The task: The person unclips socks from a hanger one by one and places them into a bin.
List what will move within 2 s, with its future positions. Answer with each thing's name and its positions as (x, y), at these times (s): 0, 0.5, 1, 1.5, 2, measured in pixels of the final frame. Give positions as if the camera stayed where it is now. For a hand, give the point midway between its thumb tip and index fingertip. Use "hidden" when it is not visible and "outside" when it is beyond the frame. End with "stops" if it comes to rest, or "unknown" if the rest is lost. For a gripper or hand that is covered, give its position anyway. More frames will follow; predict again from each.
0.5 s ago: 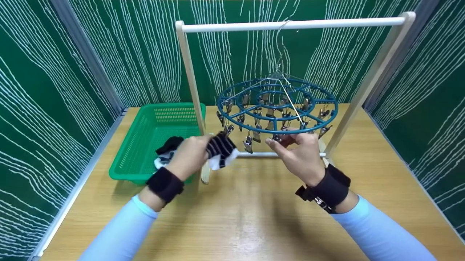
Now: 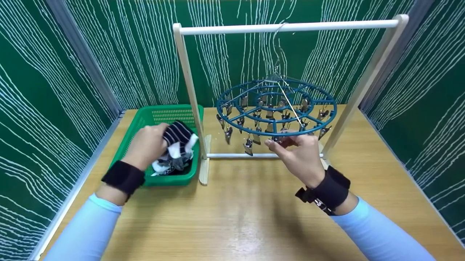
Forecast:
black and white striped sock: (179, 137) (161, 135) (169, 145) (176, 148) (175, 148)
left hand: (174, 130) (156, 129) (169, 137) (179, 148) (182, 137)

